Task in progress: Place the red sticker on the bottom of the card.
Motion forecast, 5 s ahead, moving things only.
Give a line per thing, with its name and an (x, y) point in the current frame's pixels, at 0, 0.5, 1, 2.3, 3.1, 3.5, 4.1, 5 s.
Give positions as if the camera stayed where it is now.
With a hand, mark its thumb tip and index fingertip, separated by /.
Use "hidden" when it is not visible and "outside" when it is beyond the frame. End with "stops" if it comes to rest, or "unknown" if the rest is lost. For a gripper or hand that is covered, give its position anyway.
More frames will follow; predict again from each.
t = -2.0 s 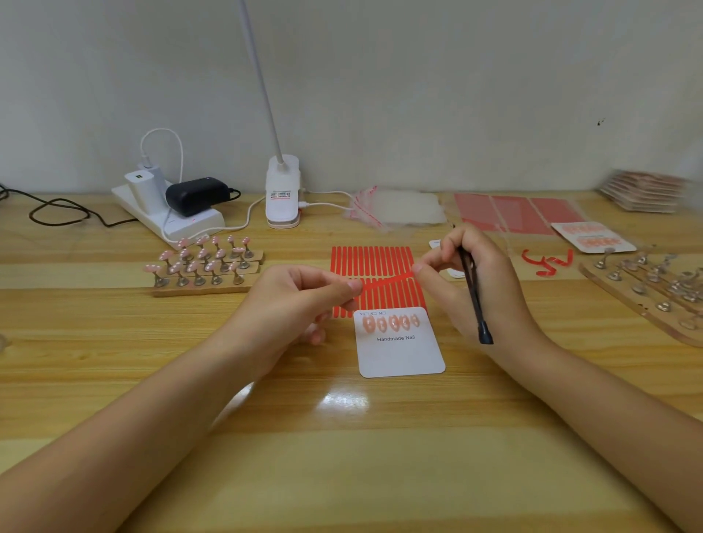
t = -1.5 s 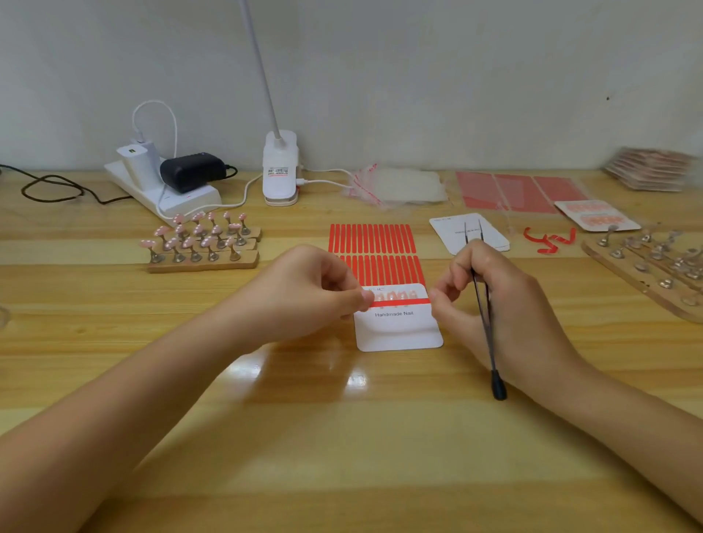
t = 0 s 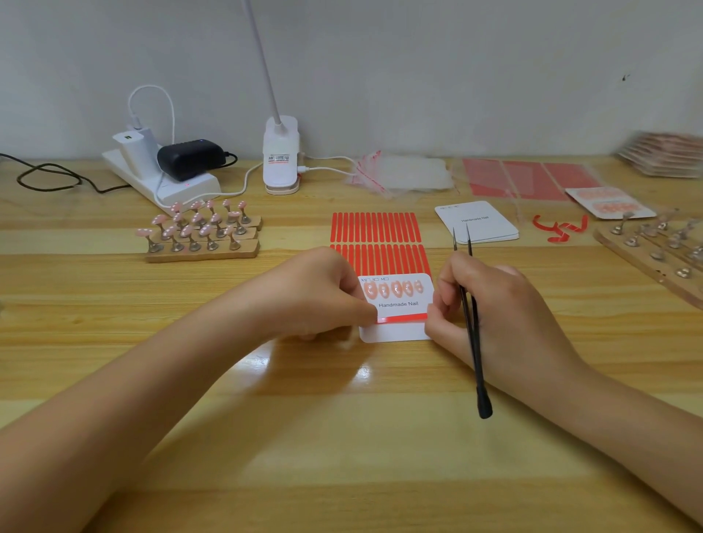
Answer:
black tweezers: (472, 324) (471, 324) (473, 322) (464, 313) (464, 316) (464, 311) (486, 296) (461, 292)
left hand: (370, 315)/(352, 327) (374, 308)/(351, 323) (391, 337)/(398, 314) (399, 340)/(407, 335) (399, 342)/(410, 337) (400, 342)/(409, 336) (399, 342)/(407, 337) (397, 334)/(410, 327)
right hand: (431, 316)/(445, 308) (431, 315)/(446, 309) (430, 316)/(447, 309) (440, 300)/(443, 294) (444, 304)/(447, 298) (438, 294)/(449, 297) (430, 292)/(476, 288) (409, 298)/(454, 288)

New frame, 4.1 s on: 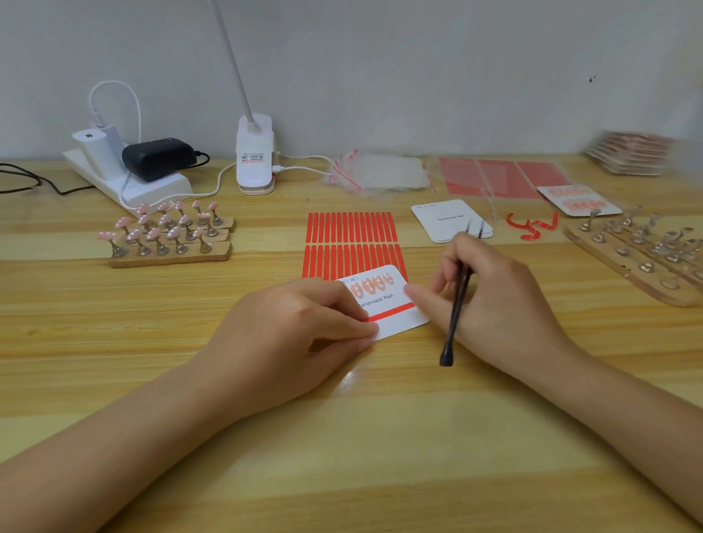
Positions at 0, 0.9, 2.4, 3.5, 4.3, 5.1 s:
red sticker strip: (387, 314) (387, 313) (395, 276) (377, 280) (378, 274) (377, 273)
white nail display card: (379, 302) (380, 302) (389, 258) (376, 265) (376, 258) (373, 258)
black tweezers: (459, 295) (435, 291) (470, 267) (469, 319) (460, 336) (448, 344)
left hand: (373, 344)/(382, 338) (371, 336)/(386, 327) (346, 270)/(332, 238) (354, 294)/(383, 276) stops
right hand: (404, 292)/(449, 288) (384, 299)/(428, 287) (427, 252)/(465, 246) (383, 300)/(379, 282) (383, 293)/(378, 291) (378, 295)/(379, 292)

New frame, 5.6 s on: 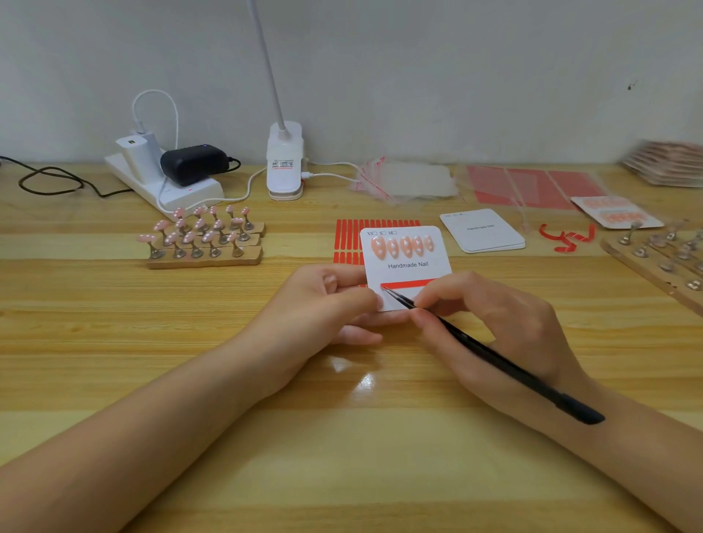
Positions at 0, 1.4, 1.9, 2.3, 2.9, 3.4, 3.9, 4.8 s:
red sticker strip: (411, 284) (404, 287) (412, 287) (417, 284) (501, 216) (576, 222) hidden hidden
white nail display card: (408, 268) (407, 268) (408, 270) (405, 267) (396, 263) (396, 273) (394, 280) (392, 289)
black tweezers: (493, 357) (506, 336) (496, 352) (508, 344) (614, 264) (654, 244) (636, 249) (625, 213)
left hand: (385, 302)/(415, 284) (385, 303)/(417, 285) (386, 305)/(419, 287) (384, 301)/(413, 283) (374, 294)/(401, 267) (376, 298)/(399, 264) (375, 296)/(395, 262) (365, 292)/(356, 218)
right hand: (414, 305)/(414, 300) (422, 295)/(434, 287) (415, 306)/(421, 297) (426, 295)/(433, 290) (533, 210)/(557, 208) (600, 211)/(610, 211) (586, 205)/(599, 203) (542, 168)/(552, 174)

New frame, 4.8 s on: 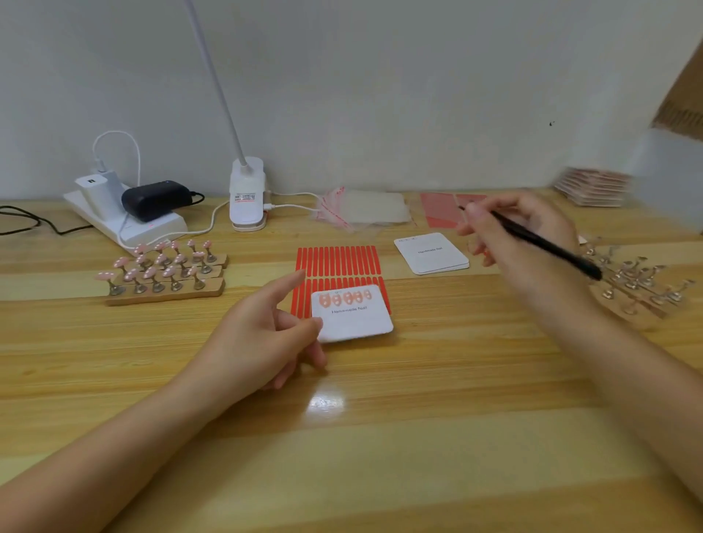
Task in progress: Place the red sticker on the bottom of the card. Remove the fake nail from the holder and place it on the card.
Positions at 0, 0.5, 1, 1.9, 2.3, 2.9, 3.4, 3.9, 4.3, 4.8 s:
black tweezers: (532, 238) (414, 284) (391, 310) (392, 312) (399, 308) (449, 277) (446, 272) (425, 278) (391, 275) (390, 289)
wooden nail holder with five metal stands: (165, 295) (165, 295) (165, 295) (180, 302) (215, 295) (357, 271) (359, 279) (357, 280) (354, 275) (364, 279)
large pink fake nail: (104, 276) (104, 276) (107, 283) (112, 295) (152, 277) (323, 248) (324, 260) stops
pink fake nail: (132, 275) (132, 275) (135, 279) (142, 287) (228, 270) (345, 247) (345, 258) stops
pink fake nail: (151, 273) (151, 273) (156, 276) (165, 282) (207, 271) (361, 246) (360, 257) stops
left hand: (320, 318)/(310, 249) (314, 311)/(301, 314) (144, 260)/(114, 185) (131, 326)/(122, 311) (179, 312)/(172, 307) (337, 269)/(333, 252) (343, 266)/(329, 264) (332, 261)/(330, 265) stops
right hand: (465, 201)/(472, 207) (366, 235)/(362, 248) (344, 267)/(341, 302) (345, 273)/(345, 305) (354, 265)/(351, 303) (426, 216)/(393, 253) (396, 223)/(376, 236) (359, 251)/(374, 241) (332, 263)/(328, 248) (337, 275)/(329, 267)

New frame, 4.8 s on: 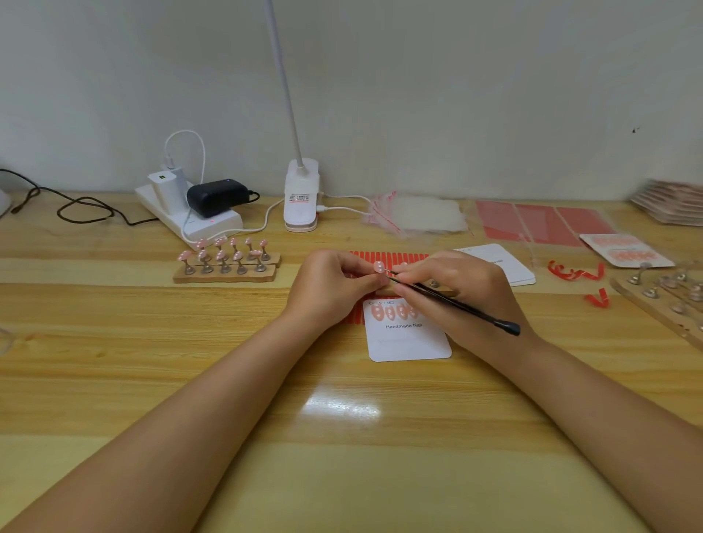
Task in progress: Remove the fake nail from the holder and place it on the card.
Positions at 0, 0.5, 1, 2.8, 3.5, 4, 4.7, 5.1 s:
black tweezers: (453, 303) (482, 252) (507, 245) (479, 397) (511, 367) (509, 317) (487, 304) (485, 307)
large pink fake nail: (379, 266) (392, 245) (401, 233) (384, 342) stops
left hand: (388, 273)/(389, 276) (391, 275)/(385, 274) (383, 274)/(381, 246) (379, 349)/(380, 327) (372, 324)/(376, 329) (422, 285)/(409, 271) (420, 277)/(413, 281) (418, 277)/(412, 280)
right hand: (396, 285)/(388, 275) (411, 242)/(415, 243) (434, 228)/(437, 231) (401, 354)/(405, 361) (425, 341)/(425, 339) (437, 294)/(437, 285) (427, 287)/(425, 276) (426, 288)/(423, 277)

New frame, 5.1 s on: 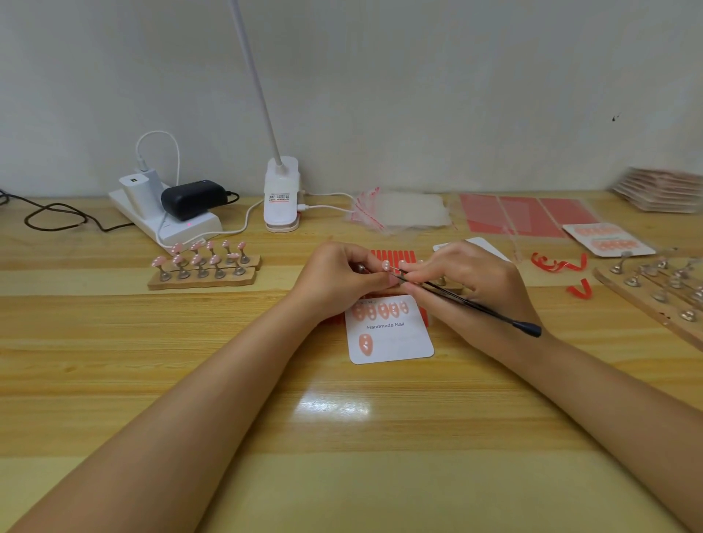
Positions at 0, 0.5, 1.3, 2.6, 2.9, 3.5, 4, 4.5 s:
black tweezers: (467, 303) (470, 295) (515, 338) (511, 373) (529, 316) (489, 311) (499, 282) (542, 263)
pink fake nail: (387, 265) (387, 265) (404, 304) (381, 348) stops
pink fake nail: hidden hidden (400, 267) (401, 268) (398, 269) (403, 270) (403, 270) (428, 243)
left hand: (401, 275)/(393, 278) (403, 275)/(394, 278) (404, 275)/(393, 280) (402, 278)/(391, 276) (404, 281)/(401, 271) (409, 284)/(405, 285) stops
right hand: (407, 287)/(404, 275) (406, 282)/(403, 271) (422, 315)/(416, 312) (417, 340)/(417, 337) (448, 292)/(454, 284) (424, 294)/(423, 289) (422, 277)/(432, 273) (453, 245)/(464, 246)

